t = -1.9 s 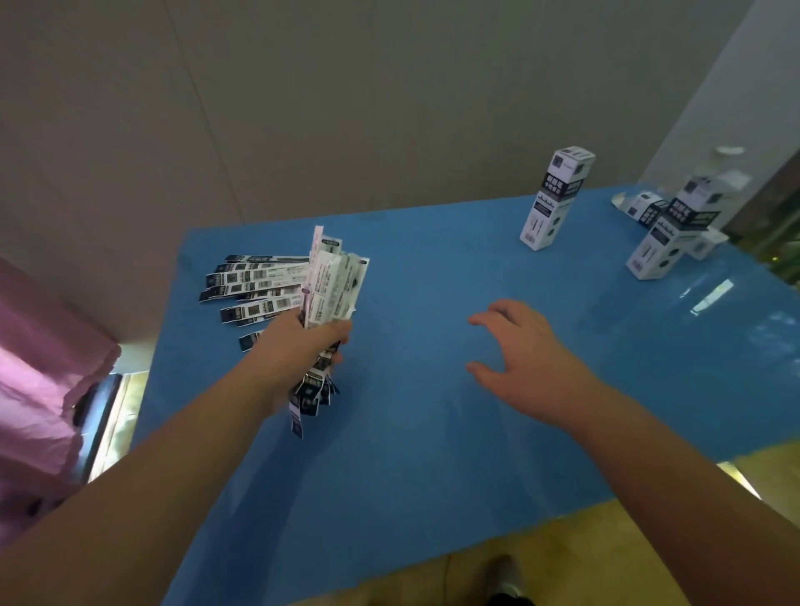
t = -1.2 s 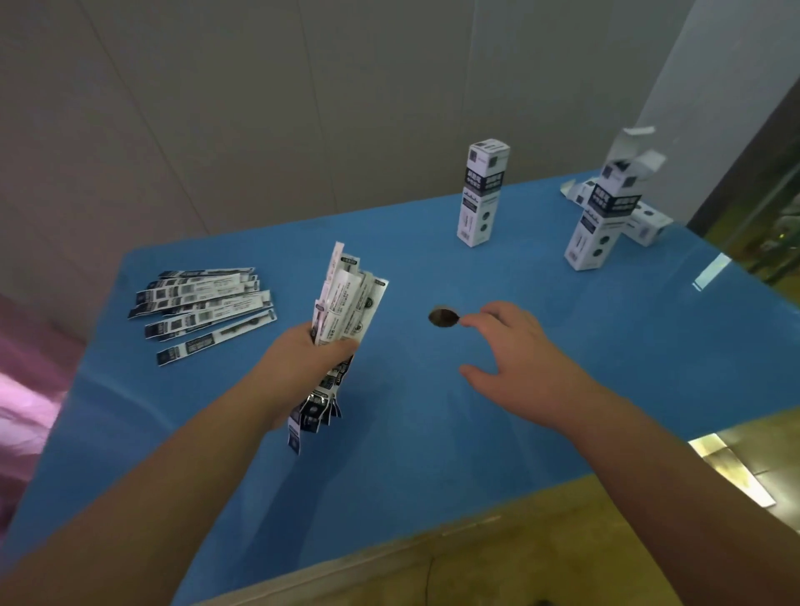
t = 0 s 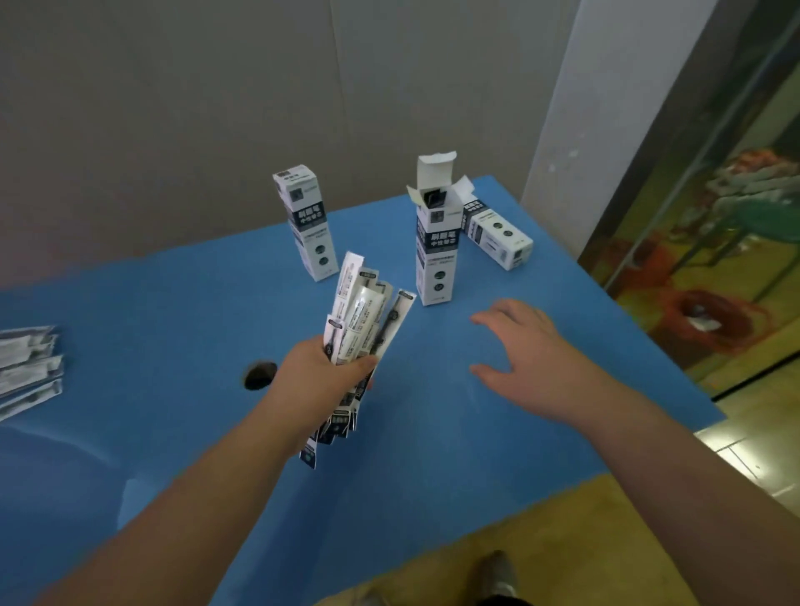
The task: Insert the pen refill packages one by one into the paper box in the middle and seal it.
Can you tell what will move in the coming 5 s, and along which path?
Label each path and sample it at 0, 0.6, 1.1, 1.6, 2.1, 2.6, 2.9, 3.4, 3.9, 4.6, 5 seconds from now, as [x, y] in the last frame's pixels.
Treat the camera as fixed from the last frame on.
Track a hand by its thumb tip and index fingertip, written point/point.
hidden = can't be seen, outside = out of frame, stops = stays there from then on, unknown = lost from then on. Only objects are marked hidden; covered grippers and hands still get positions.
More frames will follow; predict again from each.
open white and black paper box: [438, 244] [438, 244] [438, 244] [438, 244] [438, 244] [435, 240] [430, 248] [398, 297] [381, 301] stops
bundle of pen refill packages: [351, 354] [442, 317] [474, 321] [491, 323] [490, 325] [464, 339] stops
pair of pen refill packages: hidden hidden hidden hidden hidden hidden hidden hidden [463, 317] [470, 305] [493, 275]
left hand: [370, 353]/[365, 348] [453, 329]/[455, 325] [462, 339]/[464, 341] [503, 353]/[465, 296] [492, 358]/[443, 308] [465, 249]/[414, 211] [447, 256]/[417, 232] [423, 308]/[380, 287] [404, 310]/[359, 287] [395, 315]/[357, 286] [396, 316]/[364, 284]
right hand: [471, 364]/[471, 314] [537, 308]/[528, 267] [543, 295]/[533, 258] [549, 289]/[540, 255] [527, 301]/[515, 267] [493, 354]/[471, 324] [489, 353]/[474, 340] [496, 341]/[491, 347] [490, 326]/[499, 328] [473, 317]/[477, 320] [476, 278]/[473, 282]

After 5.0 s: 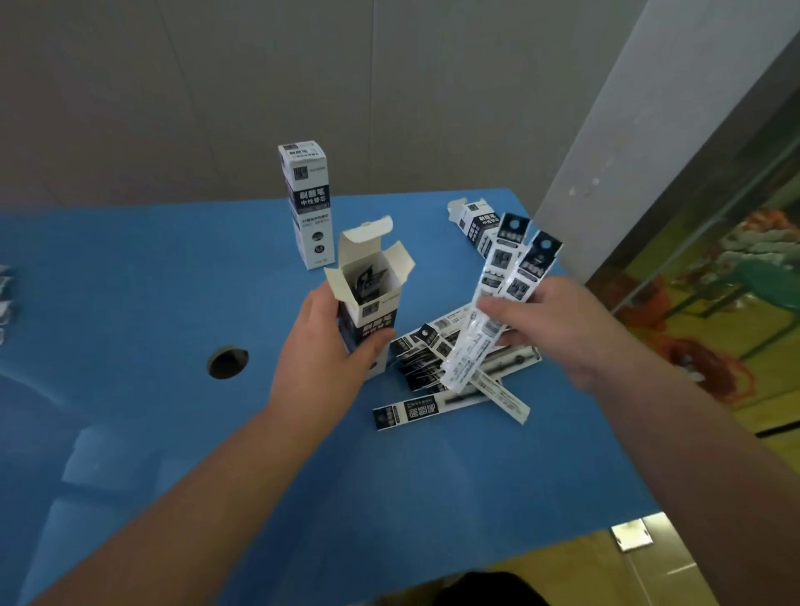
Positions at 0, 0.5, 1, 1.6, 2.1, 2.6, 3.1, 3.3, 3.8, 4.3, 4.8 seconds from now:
pair of pen refill packages: [500, 304] [521, 218] [417, 255] hidden hidden hidden hidden hidden hidden hidden hidden
pair of pen refill packages: hidden hidden hidden hidden hidden [450, 349] [451, 337] [460, 308] [544, 209] [442, 227] [396, 285]
left hand: [386, 329]/[357, 289] [391, 337]/[364, 290] [396, 341]/[373, 293] [389, 335]/[360, 298] [388, 336]/[360, 298] [390, 335]/[363, 297] [391, 333]/[363, 304] [392, 333]/[365, 300] [393, 334]/[366, 301] [395, 339]/[370, 292] [394, 339]/[368, 291]
right hand: [480, 303]/[476, 308] [494, 223]/[488, 220] [393, 285]/[387, 271] [459, 374]/[465, 332] [469, 359]/[465, 349] [478, 355]/[472, 355] [462, 347]/[486, 349] [460, 325]/[493, 330] [504, 217]/[494, 224] [405, 259]/[402, 257] [389, 292]/[387, 287]

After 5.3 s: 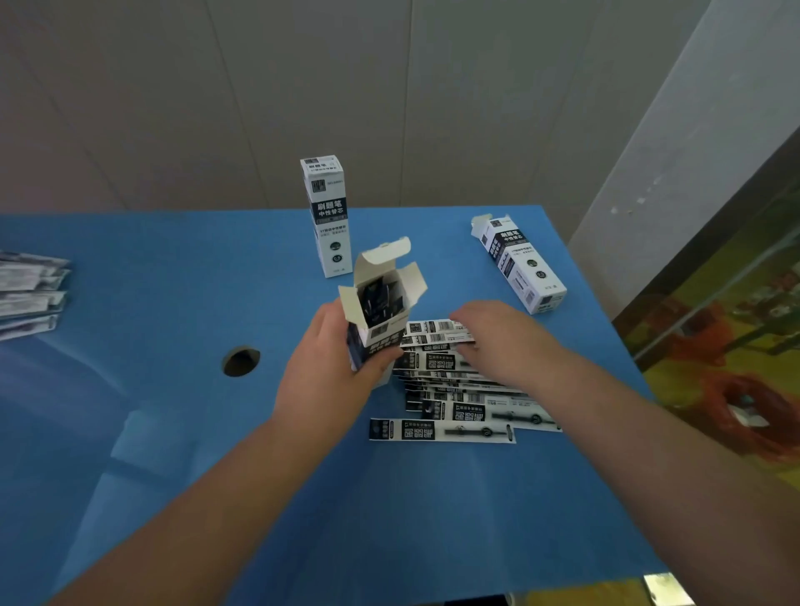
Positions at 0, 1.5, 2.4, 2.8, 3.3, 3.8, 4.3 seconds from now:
open white and black paper box: [380, 322] [380, 324] [380, 334] [379, 339] [378, 338] [388, 334] [386, 323]
pair of pen refill packages: [448, 331] [475, 303] [450, 232] [406, 275] [395, 295] [399, 311] hidden
left hand: [392, 348]/[368, 309] [394, 349]/[370, 309] [397, 353]/[372, 312] [398, 355]/[377, 315] [395, 356]/[374, 312] [403, 358]/[383, 316] [399, 351]/[379, 308]
right hand: [457, 344]/[455, 326] [473, 319]/[492, 323] [398, 269]/[397, 258] [376, 316]/[377, 297] [371, 313]/[383, 305] [386, 324]/[380, 332] [451, 364]/[461, 353]

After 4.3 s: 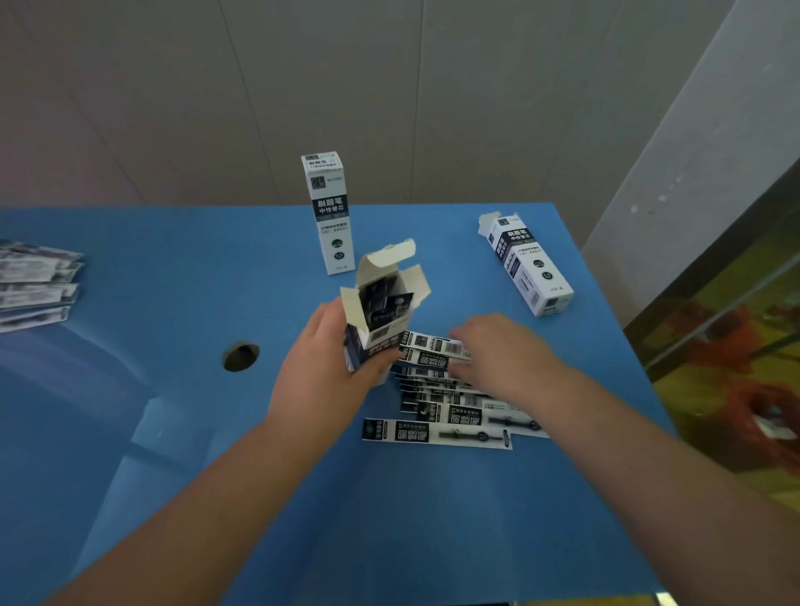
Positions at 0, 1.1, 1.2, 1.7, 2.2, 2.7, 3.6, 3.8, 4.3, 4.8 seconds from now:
pair of pen refill packages: [448, 347] [452, 336] [455, 329] [485, 317] [524, 226] [420, 211] [397, 279] [391, 300] hidden hidden
right hand: [449, 366]/[460, 354] [476, 340]/[483, 348] [473, 339]/[486, 347] [469, 336]/[486, 335] [467, 248]/[461, 236] [385, 275]/[383, 261] [379, 297]/[388, 288] [390, 298]/[382, 305] [396, 279]/[394, 271] [455, 375]/[466, 367]

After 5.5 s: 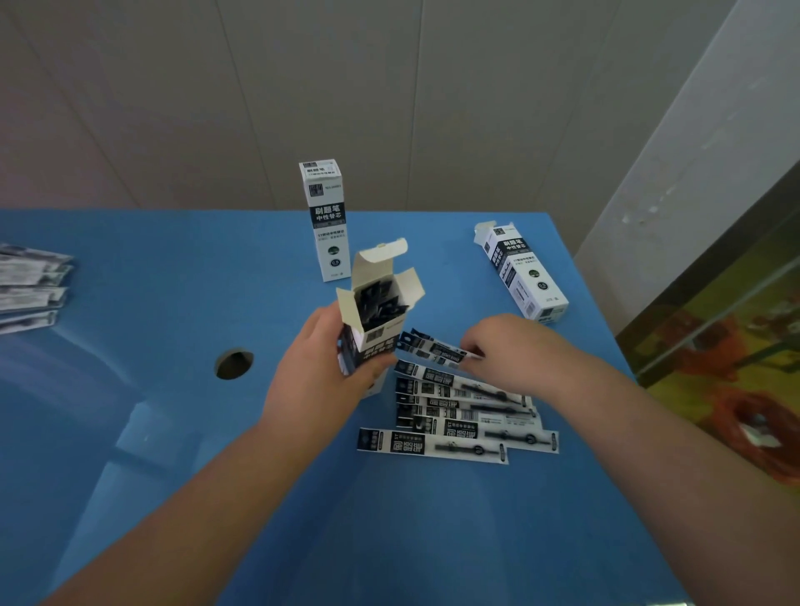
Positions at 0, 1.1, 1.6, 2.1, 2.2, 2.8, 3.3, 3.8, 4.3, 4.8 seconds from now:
pair of pen refill packages: [450, 355] [455, 195] [396, 265] [389, 292] [388, 293] [375, 297] hidden hidden hidden hidden
pair of pen refill packages: hidden hidden hidden hidden hidden hidden [443, 367] [448, 373] [488, 269] [458, 209]
right hand: [467, 358]/[486, 366] [411, 230]/[410, 215] [372, 298]/[371, 288] [379, 296]/[373, 300] [379, 294]/[372, 295] [375, 282]/[369, 273] [450, 385]/[459, 372] [469, 375]/[476, 380] [469, 304]/[466, 289] [429, 250]/[424, 231]

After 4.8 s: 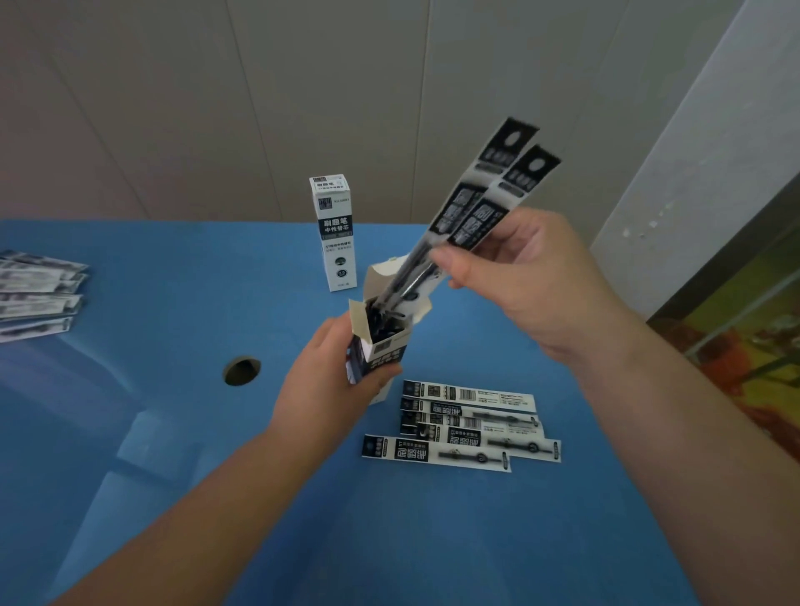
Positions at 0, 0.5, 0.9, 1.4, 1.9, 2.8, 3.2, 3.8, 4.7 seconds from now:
pair of pen refill packages: [462, 222] [443, 218] [398, 279] [389, 303] [389, 313] hidden hidden hidden hidden
pair of pen refill packages: hidden hidden hidden hidden hidden [451, 400] [459, 363] [510, 256] [407, 269]
right hand: [435, 260]/[431, 243] [419, 250]/[405, 232] [381, 303]/[382, 307] [394, 306]/[418, 316] [388, 310]/[387, 311] [464, 402]/[477, 409] [460, 373]/[474, 380] [489, 254]/[487, 263] [379, 292]/[380, 273]

